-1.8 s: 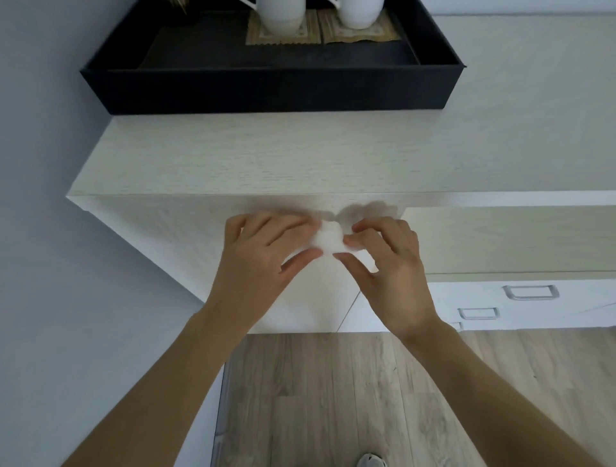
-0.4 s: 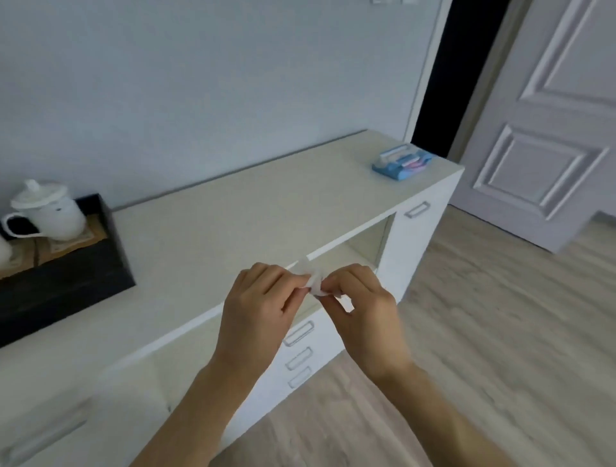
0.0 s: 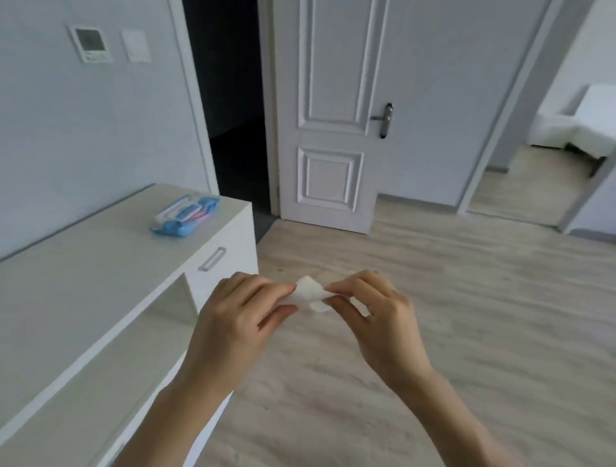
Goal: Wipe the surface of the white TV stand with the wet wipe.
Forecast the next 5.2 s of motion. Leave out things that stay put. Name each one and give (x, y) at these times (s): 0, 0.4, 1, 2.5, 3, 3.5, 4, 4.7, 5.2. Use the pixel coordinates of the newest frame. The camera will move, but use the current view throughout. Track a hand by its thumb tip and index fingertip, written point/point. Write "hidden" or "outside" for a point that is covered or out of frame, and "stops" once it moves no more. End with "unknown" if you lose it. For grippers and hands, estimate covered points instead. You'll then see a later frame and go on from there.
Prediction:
white wet wipe: (309, 294) (500, 226) outside outside outside outside outside outside outside
left hand: (295, 302)/(288, 286) (485, 210)/(481, 211) outside outside outside outside outside outside outside
right hand: (330, 293)/(327, 290) (524, 220)/(513, 226) outside outside outside outside outside outside outside

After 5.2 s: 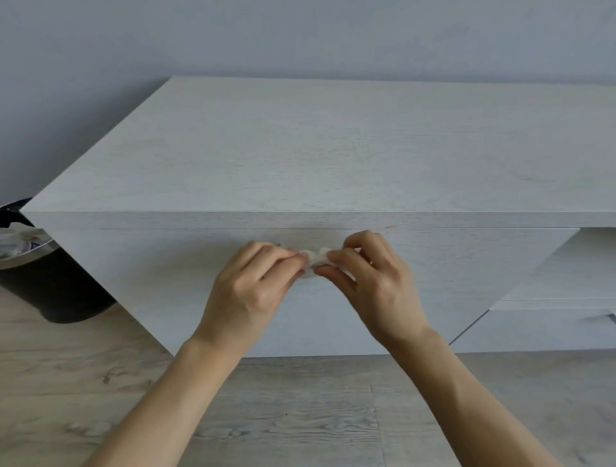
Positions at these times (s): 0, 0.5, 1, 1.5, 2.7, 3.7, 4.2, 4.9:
white wet wipe: (314, 261) (322, 257) (361, 252) (320, 261) (317, 267) (337, 270) (336, 267) (325, 269)
left hand: (299, 259)/(299, 250) (301, 259)/(303, 247) (335, 254)/(337, 246) (309, 252)/(306, 245) (308, 256)/(304, 249) (332, 256)/(325, 255) (326, 256)/(320, 255) (321, 254)/(314, 251)
right hand: (323, 260)/(337, 258) (342, 262)/(342, 247) (377, 255)/(383, 239) (335, 259)/(333, 253) (327, 258)/(326, 253) (349, 265)/(347, 252) (352, 264)/(350, 253) (337, 264)/(334, 255)

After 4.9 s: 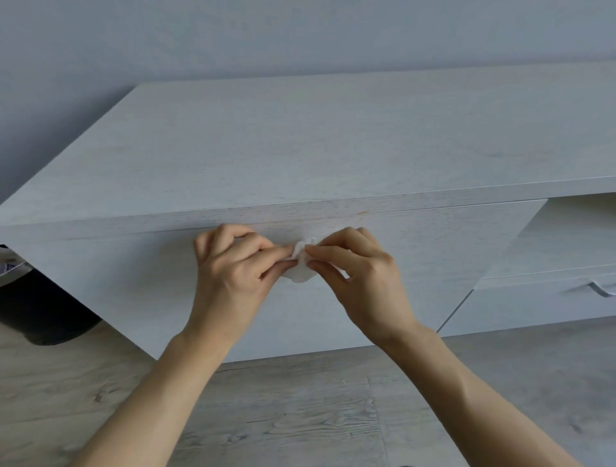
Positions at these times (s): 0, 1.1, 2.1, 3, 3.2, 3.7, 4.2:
white wet wipe: (300, 260) (322, 250) (290, 252) hidden hidden outside outside
left hand: (295, 245)/(289, 243) (317, 236)/(308, 243) (280, 235)/(274, 238) unknown
right hand: (312, 254)/(308, 246) (337, 249)/(334, 245) (307, 245)/(304, 245) unknown

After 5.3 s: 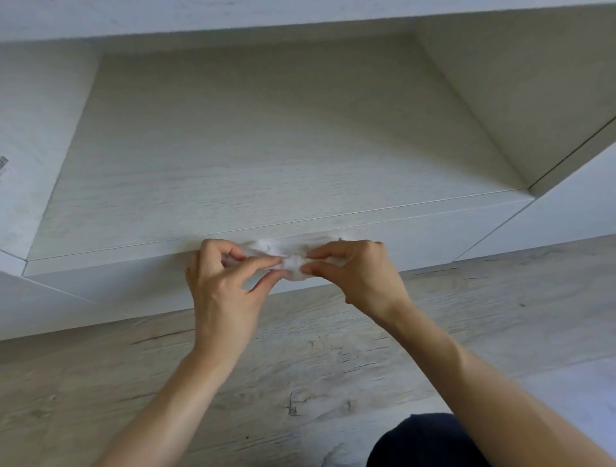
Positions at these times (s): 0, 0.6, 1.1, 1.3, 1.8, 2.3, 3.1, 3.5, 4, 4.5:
white wet wipe: (293, 260) (305, 256) (304, 262) (300, 260) (300, 261) (297, 263) (303, 262) (306, 262) (345, 252) (614, 169)
left hand: (284, 266)/(275, 255) (297, 261)/(293, 254) (280, 268)/(289, 256) (292, 264)/(294, 256) (283, 264)/(284, 252) (292, 264)/(286, 253) (292, 255)/(292, 251) (298, 255)/(293, 254) (338, 244)/(337, 251) (612, 160)/(592, 170)
right hand: (303, 265)/(306, 255) (319, 265)/(313, 254) (339, 270)/(324, 258) (326, 272)/(310, 262) (317, 267)/(316, 259) (304, 264)/(306, 256) (310, 260)/(310, 257) (309, 261)/(309, 257) (354, 248)/(345, 246) outside/(608, 159)

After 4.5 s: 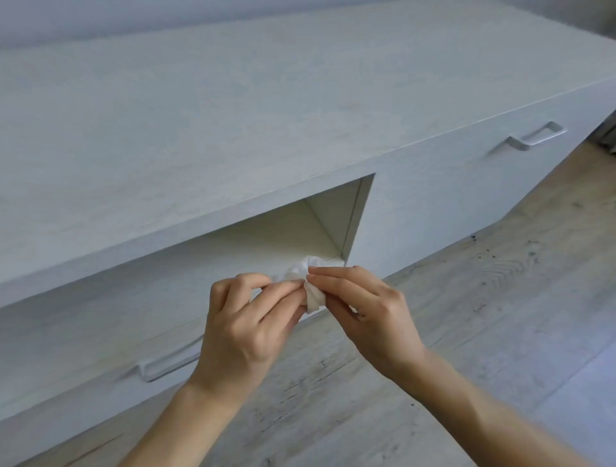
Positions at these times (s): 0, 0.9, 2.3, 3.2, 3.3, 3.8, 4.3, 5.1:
white wet wipe: (310, 283) (576, 100) (548, 142) (538, 143) (539, 143) (543, 141) (555, 141) (545, 146)
left hand: (300, 283)/(299, 287) (541, 107)/(554, 108) (552, 137)/(537, 137) (543, 137)/(531, 141) (539, 139)/(528, 140) (541, 138)/(533, 137) (558, 146)/(535, 136) (548, 136)/(539, 134)
right hand: (321, 286)/(310, 275) (599, 113)/(587, 100) (555, 135)/(544, 135) (541, 140)/(539, 135) (547, 139)/(542, 133) (554, 136)/(552, 129) (571, 131)/(569, 125) (552, 134)/(543, 133)

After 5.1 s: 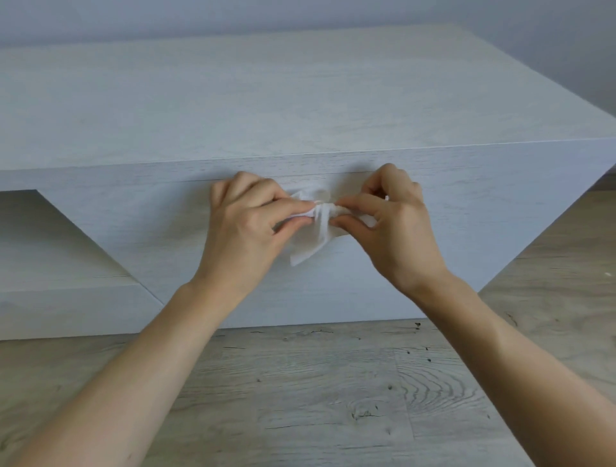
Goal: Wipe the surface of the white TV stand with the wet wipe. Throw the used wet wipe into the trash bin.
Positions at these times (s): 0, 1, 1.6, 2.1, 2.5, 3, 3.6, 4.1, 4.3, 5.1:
white wet wipe: (319, 221) (303, 222) (335, 216) (324, 220) (313, 225) (313, 227) (313, 228) (312, 227) (311, 219) hidden
left hand: (310, 209)/(307, 204) (292, 211)/(296, 203) (323, 208)/(313, 204) (306, 212)/(295, 206) (292, 214)/(295, 203) (296, 208)/(295, 204) (301, 206)/(298, 206) (302, 204)/(299, 205) (301, 194)/(296, 198) unknown
right hand: (332, 208)/(338, 204) (308, 206)/(317, 211) (347, 203)/(351, 204) (351, 207)/(355, 199) (331, 210)/(326, 200) (331, 211)/(325, 201) (321, 206)/(317, 204) (321, 205)/(317, 202) (324, 196)/(317, 194) unknown

